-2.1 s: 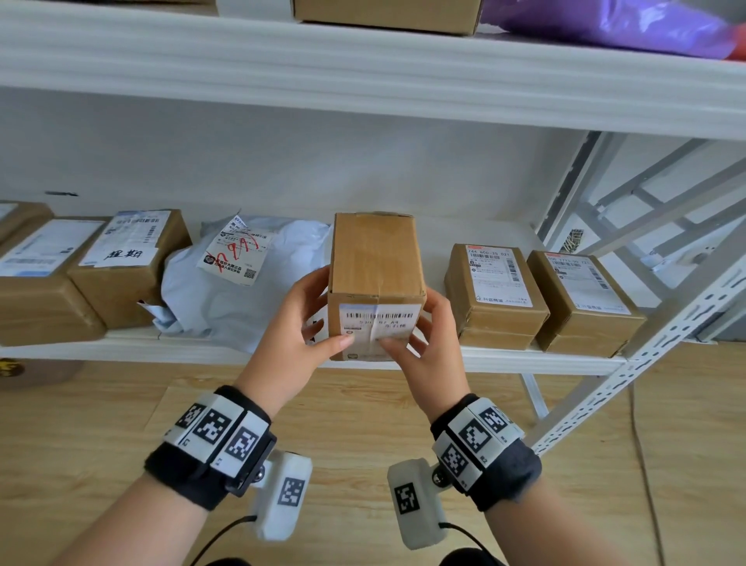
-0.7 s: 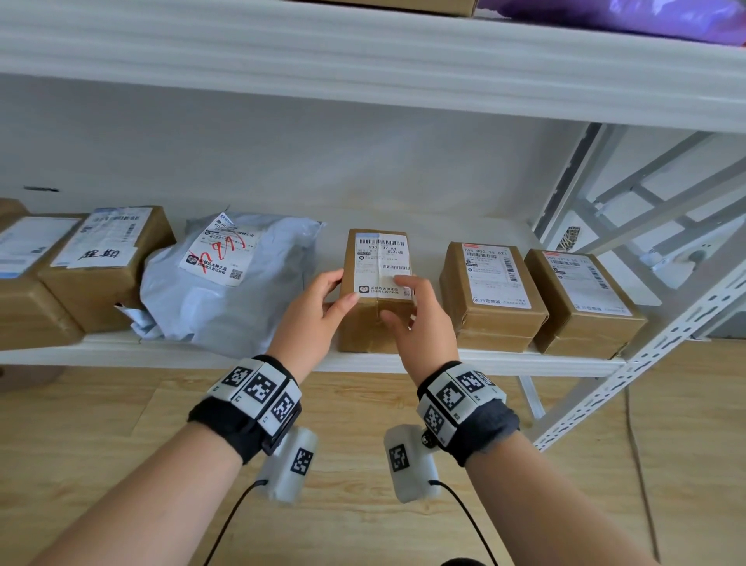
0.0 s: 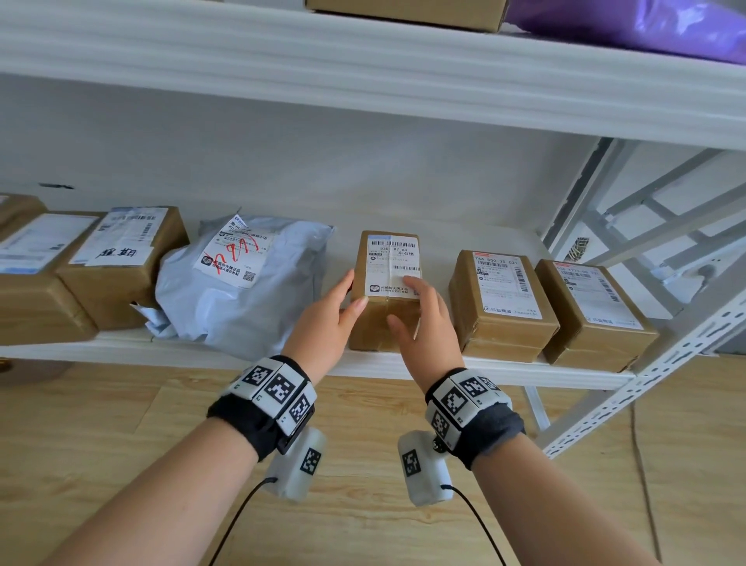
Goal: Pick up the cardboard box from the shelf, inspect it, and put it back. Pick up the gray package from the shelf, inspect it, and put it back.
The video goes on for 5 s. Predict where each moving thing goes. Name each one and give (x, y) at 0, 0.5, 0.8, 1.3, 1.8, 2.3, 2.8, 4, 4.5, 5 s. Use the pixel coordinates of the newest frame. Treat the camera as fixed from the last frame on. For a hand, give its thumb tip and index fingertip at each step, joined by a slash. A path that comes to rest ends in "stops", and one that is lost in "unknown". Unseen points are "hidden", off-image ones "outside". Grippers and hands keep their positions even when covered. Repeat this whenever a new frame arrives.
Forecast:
gray plastic mailer with red writing: (241, 282) (241, 282) (241, 282) (241, 282) (243, 282) (259, 289) (250, 297) (258, 307) (252, 308) (190, 271)
left hand: (364, 295)/(349, 264) (329, 297)/(300, 242) (255, 291)/(226, 242) (205, 307)/(163, 265) (211, 344)/(160, 270) (223, 368)/(166, 292) (183, 329)/(171, 319) (205, 338)/(198, 318) (171, 334)/(188, 321) (136, 304)/(132, 305)
right hand: (390, 317)/(405, 278) (366, 307)/(398, 252) (294, 317)/(319, 261) (280, 323)/(299, 270) (279, 332)/(313, 296) (269, 328)/(301, 300) (292, 330)/(303, 300) (299, 331)/(309, 319) (298, 336)/(301, 312) (277, 334)/(308, 281)

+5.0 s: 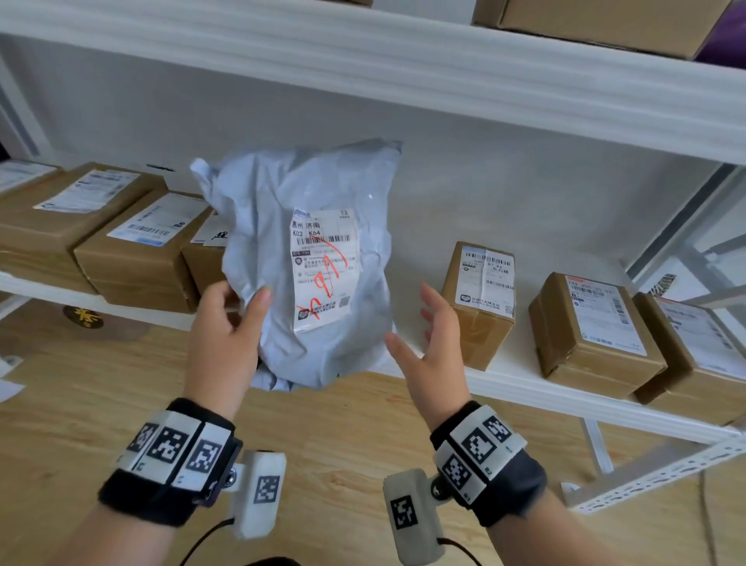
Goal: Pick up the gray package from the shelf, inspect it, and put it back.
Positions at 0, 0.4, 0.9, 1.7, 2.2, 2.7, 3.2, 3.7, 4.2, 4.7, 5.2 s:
gray plastic mailer with red writing: (312, 261) (324, 236) (364, 224) (407, 269) (380, 276) (376, 278) (380, 274) (358, 254) (337, 246) (307, 266) (328, 290)
left hand: (266, 286)/(255, 286) (294, 284)/(268, 272) (349, 305)/(357, 273) (296, 265)/(276, 228) (293, 289)/(297, 314) (283, 283)/(266, 319) (296, 296)/(275, 261) (348, 297)/(319, 261) (358, 313)/(306, 250) (271, 283)/(288, 268) (235, 310)/(252, 303)
right hand: (381, 332)/(415, 284) (331, 338)/(354, 276) (341, 313)/(383, 254) (454, 311)/(447, 284) (450, 315)/(431, 295) (446, 312)/(431, 306) (430, 310)/(424, 293) (386, 297)/(401, 270) (333, 338)/(373, 271) (376, 327)/(405, 279) (365, 354)/(394, 302)

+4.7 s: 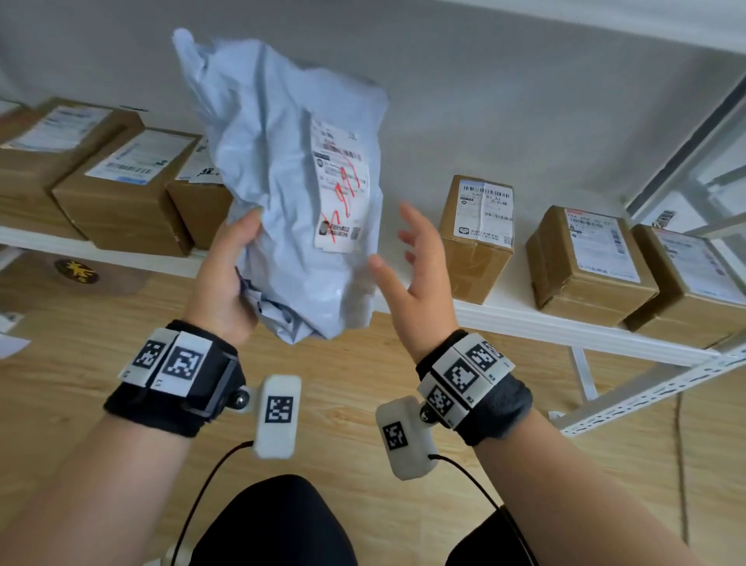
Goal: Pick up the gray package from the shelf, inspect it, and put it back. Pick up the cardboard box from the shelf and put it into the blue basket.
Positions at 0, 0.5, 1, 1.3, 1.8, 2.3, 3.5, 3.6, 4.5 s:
gray plastic mailer with red writing: (298, 190) (322, 214) (353, 218) (350, 225) (359, 220) (363, 221) (380, 229) stops
left hand: (262, 210)/(279, 197) (226, 228)/(244, 226) (300, 250)/(265, 203) (305, 251)/(272, 205) (310, 230)/(293, 197) (295, 223)/(276, 199) (191, 253)/(124, 187) (185, 251)/(124, 184) (220, 203)/(196, 132)
right hand: (372, 255)/(400, 208) (362, 284)/(390, 235) (389, 265)/(405, 233) (376, 254)/(407, 234) (354, 278)/(387, 233) (359, 271)/(391, 224) (219, 246)/(256, 166) (201, 247)/(240, 169) (182, 245)/(245, 185)

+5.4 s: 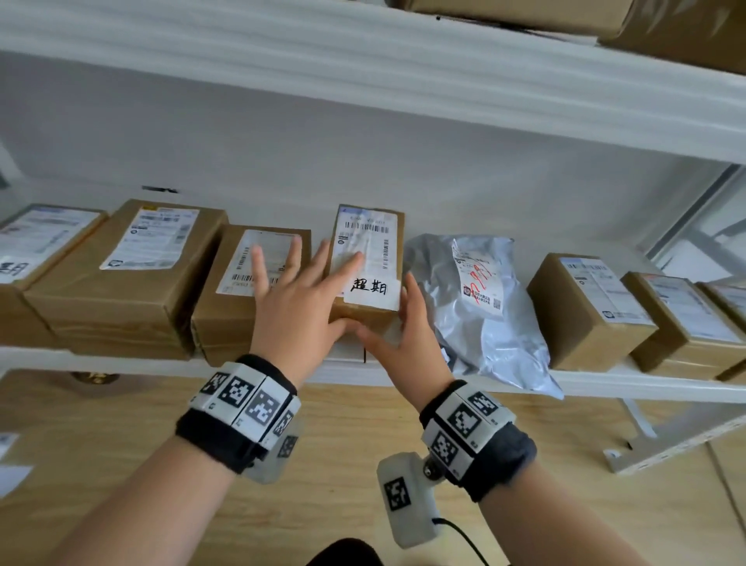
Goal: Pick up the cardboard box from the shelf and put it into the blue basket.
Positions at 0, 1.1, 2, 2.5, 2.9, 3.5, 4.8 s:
cardboard box with black handwritten label: (366, 268) (352, 275) (358, 315) (427, 322) (535, 357) (690, 341) outside
left hand: (364, 319)/(359, 246) (334, 367)/(330, 286) (331, 373)/(307, 305) (405, 377)/(392, 303) (520, 401)/(513, 330) (693, 386)/(679, 326) unknown
right hand: (360, 328)/(402, 266) (348, 366)/(380, 299) (354, 412)/(388, 328) (482, 376)/(465, 343) (589, 414)/(572, 386) outside/(732, 387) unknown

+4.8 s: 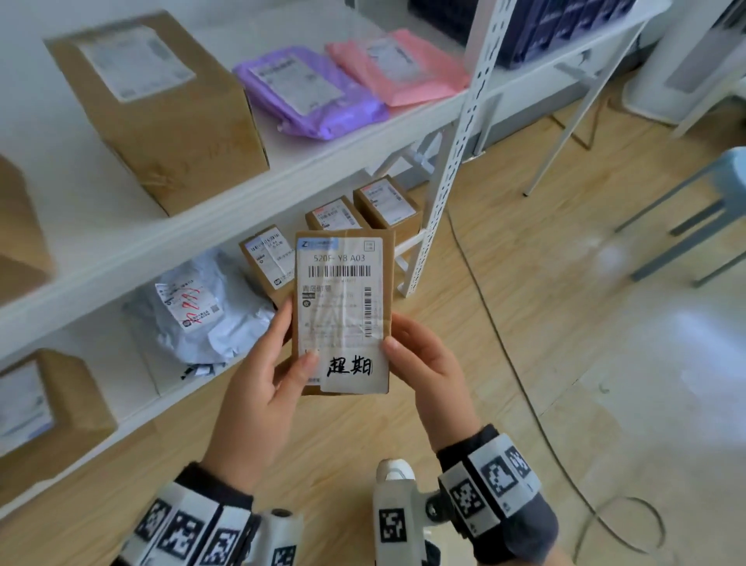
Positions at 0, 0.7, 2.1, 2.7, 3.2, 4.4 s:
cardboard box with black handwritten label: (342, 312) hidden outside outside outside outside

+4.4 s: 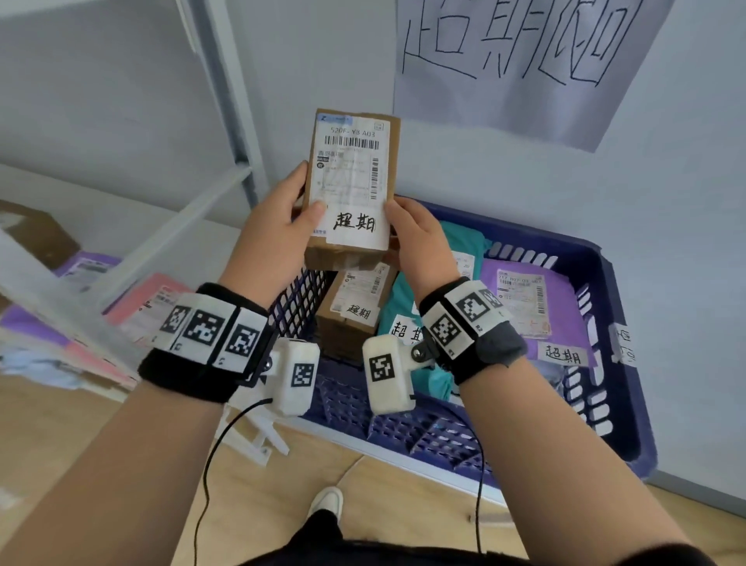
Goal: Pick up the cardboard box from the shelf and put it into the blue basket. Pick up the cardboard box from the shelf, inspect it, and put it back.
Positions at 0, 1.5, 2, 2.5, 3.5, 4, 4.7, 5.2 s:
cardboard box with black handwritten label: (352, 187) (379, 229) (376, 235) (376, 238) (351, 244) stops
left hand: (321, 198)/(323, 151) (360, 223)/(367, 211) (354, 229)/(363, 221) (356, 228)/(363, 225) (353, 200)/(352, 173) (342, 198)/(342, 165) (275, 250)/(264, 195) (35, 437)/outside
right hand: (385, 202)/(368, 200) (394, 249)/(400, 252) (391, 260)/(397, 251) (387, 250)/(398, 228) (371, 211)/(392, 180) (352, 201)/(374, 166) (293, 246)/(303, 183) (71, 431)/(67, 346)

